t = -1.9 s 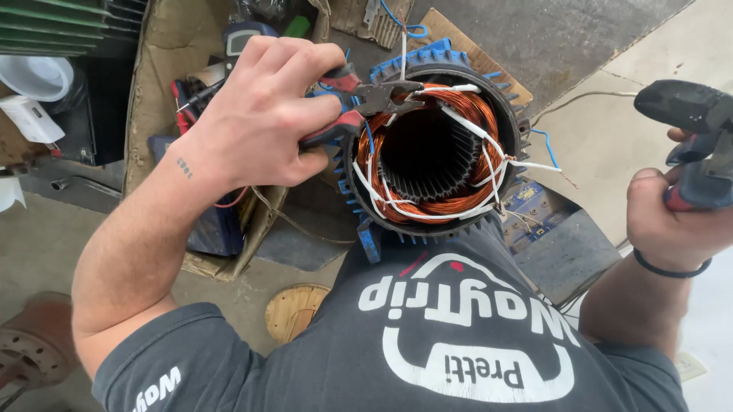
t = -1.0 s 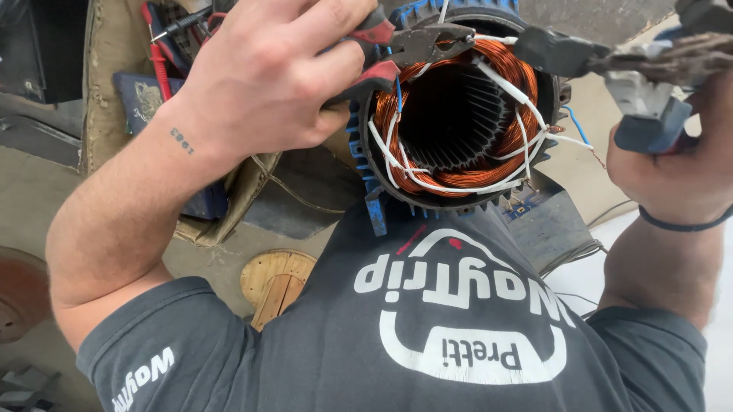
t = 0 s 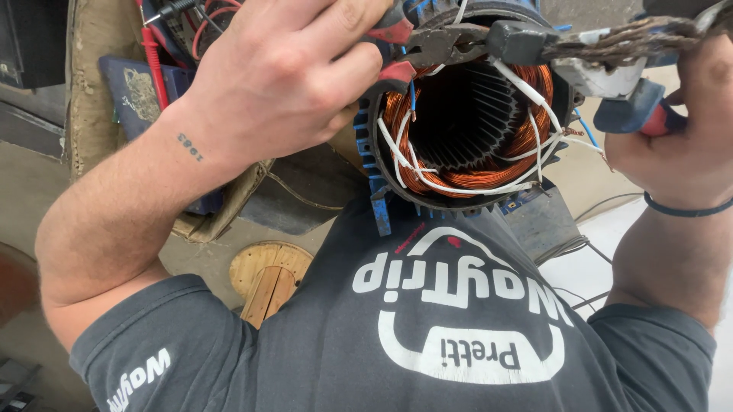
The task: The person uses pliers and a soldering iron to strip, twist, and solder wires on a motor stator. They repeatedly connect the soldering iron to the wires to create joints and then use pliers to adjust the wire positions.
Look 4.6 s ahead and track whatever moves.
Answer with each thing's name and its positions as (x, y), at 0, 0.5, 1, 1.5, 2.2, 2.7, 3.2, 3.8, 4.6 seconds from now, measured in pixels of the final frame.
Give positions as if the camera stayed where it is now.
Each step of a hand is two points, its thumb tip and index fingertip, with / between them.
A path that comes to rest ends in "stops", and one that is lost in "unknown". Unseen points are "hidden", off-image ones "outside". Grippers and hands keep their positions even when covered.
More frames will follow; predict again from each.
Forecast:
red and black combination pliers: (421, 48) (421, 48) (420, 46) (418, 47) (409, 45) (286, 53) (49, 320) outside (508, 376)
blue and red pliers: (621, 97) (623, 94) (625, 92) (632, 89) (648, 101) (683, 138) (713, 216) outside outside
carbon soldering electrode with braided lead: (521, 44) (524, 41) (524, 40) (531, 36) (555, 37) (615, 59) (699, 148) outside outside
left hand: (344, 70)/(345, 58) (340, 80)/(343, 55) (337, 83)/(336, 59) (324, 85)/(331, 66) (366, 81)/(346, 56) (244, 97)/(246, 52) (142, 297)/(107, 269) (330, 380)/(303, 345) (441, 317)/(433, 329)
right hand: (634, 105)/(666, 61) (647, 89)/(665, 31) (663, 98)/(676, 31) (663, 92)/(673, 32) (681, 108)/(687, 67) (678, 144)/(714, 94) (658, 208)/(687, 178) (714, 185)/(732, 157) (732, 193)/outside

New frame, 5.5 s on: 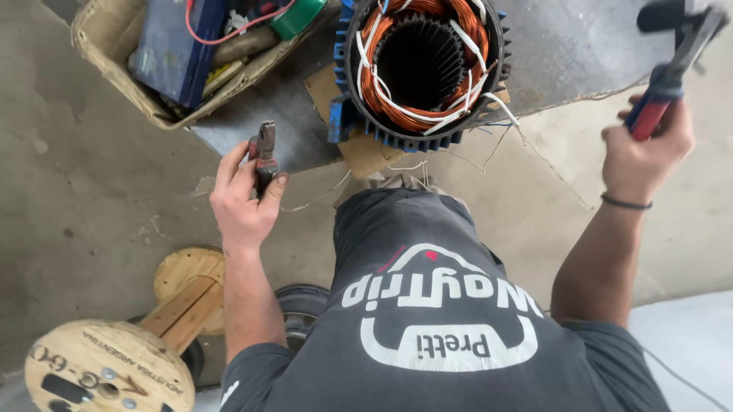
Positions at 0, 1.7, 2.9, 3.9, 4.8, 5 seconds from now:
red and black combination pliers: (265, 162) (286, 98) stops
blue and red pliers: (667, 78) (538, 72) (563, 48) stops
carbon soldering electrode with braided lead: (662, 16) hidden hidden hidden outside outside
left hand: (288, 175)/(269, 160) (301, 157)/(278, 126) (464, 203)/(466, 168) (510, 166)/(524, 149) (504, 130)/(504, 113) (495, 153)/(494, 128)
right hand: (619, 134)/(645, 91) (557, 46)/(571, 53) (520, 147)/(539, 132) (516, 125)/(523, 119) (526, 107)/(538, 104) (533, 104)/(543, 99)

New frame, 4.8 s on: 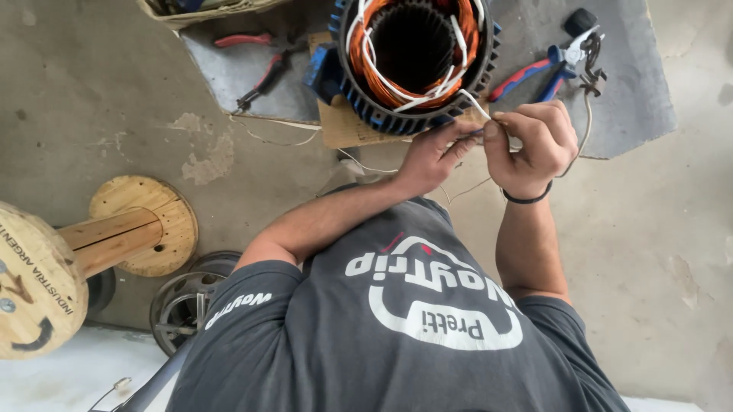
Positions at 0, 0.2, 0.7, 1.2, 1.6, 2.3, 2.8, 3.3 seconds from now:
red and navy side cutters: hidden hidden hidden hidden outside outside (365, 125) (487, 238)
white-sleeved stator lead with blue wire: (481, 110) (483, 108) (494, 124) (484, 101) stops
left hand: (472, 142)/(477, 128) (457, 161)/(464, 138) (256, 79)/(259, 63) outside outside outside (343, 205)/(378, 213) (423, 241)/(447, 245)
right hand: (493, 118)/(503, 117) (500, 120)/(510, 117) (523, 144)/(532, 136) (475, 197)/(477, 190) (450, 210)/(454, 206) (475, 196)/(481, 191) (438, 242)/(465, 169) (463, 262)/(444, 218)

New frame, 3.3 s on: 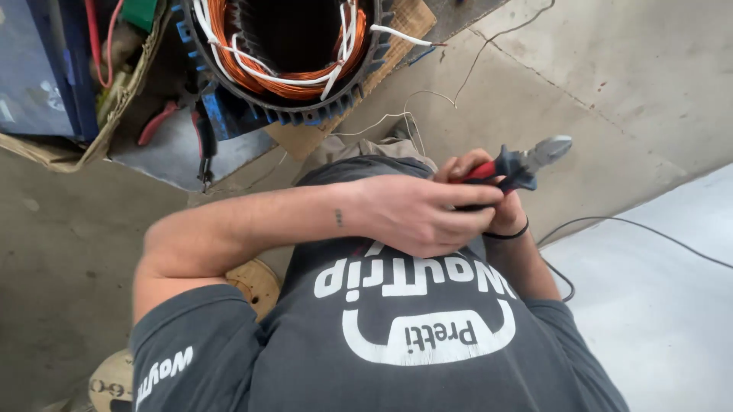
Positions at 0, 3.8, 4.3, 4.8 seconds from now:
left hand: (454, 214)/(479, 204) (365, 192)/(358, 162) (311, 191)/(320, 166) (295, 185)/(311, 163)

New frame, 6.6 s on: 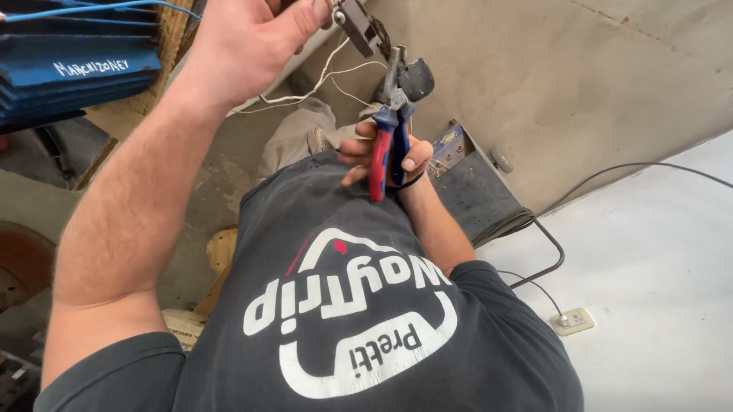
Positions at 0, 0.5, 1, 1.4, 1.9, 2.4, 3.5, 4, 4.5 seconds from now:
red and black combination pliers: (46, 137) (46, 137) (46, 137) (46, 137) (46, 137) (46, 137) hidden (51, 121) (137, 177)
blue and red pliers: (391, 118) (381, 109) (405, 21) outside (355, 11) (362, 28) (288, 20) (264, 66) (297, 75)
carbon soldering electrode with braided lead: (415, 79) (406, 76) outside outside outside (294, 8) outside outside outside
left hand: (320, 9)/(315, 28) outside/(314, 12) outside (301, 59)/(318, 49) (350, 73)/(362, 62) (398, 92)/(397, 21) unknown
right hand: (408, 169)/(358, 124) (385, 174)/(335, 95) (402, 77)/(410, 4) (423, 35)/outside (374, 42)/outside (379, 57)/(387, 16) (311, 110)/(276, 56) (274, 139)/(253, 89) (294, 153)/(275, 92)

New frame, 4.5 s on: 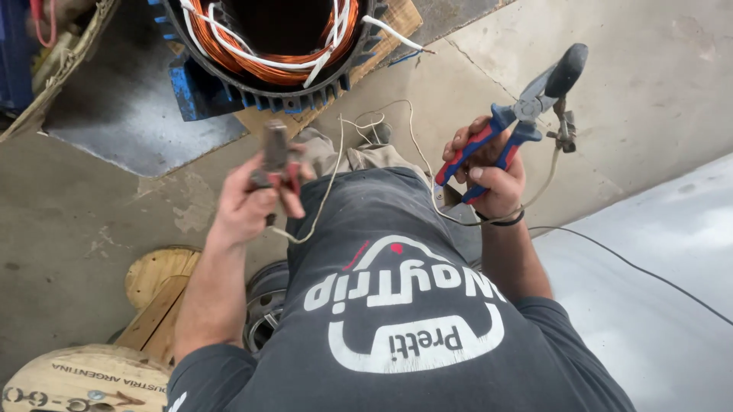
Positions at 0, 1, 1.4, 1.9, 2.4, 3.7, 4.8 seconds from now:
red and black combination pliers: (276, 172) (439, 87) (439, 83) (432, 84) (435, 88) (422, 81) (425, 81)
blue and red pliers: (515, 119) (554, 111) (548, 112) (547, 112) (562, 110) (513, 60) (523, 57)
carbon soldering electrode with braided lead: (566, 71) (599, 66) (592, 66) (589, 64) (571, 57) (454, 18) (460, 15)
white-sleeved stator lead with blue wire: (399, 37) (399, 37) (399, 37) (401, 13) (402, 15) outside outside
left hand: (267, 196)/(293, 153) (468, 124)/(493, 81) (465, 108)/(490, 75) (452, 103)/(479, 96) (456, 112)/(475, 108) (429, 107)/(453, 117) (428, 108)/(454, 118)
right hand: (479, 174)/(478, 126) (521, 164)/(514, 120) (516, 164)/(509, 120) (517, 164)/(509, 120) (522, 143)/(530, 95) (516, 83)/(543, 24) (524, 74)/(551, 18)

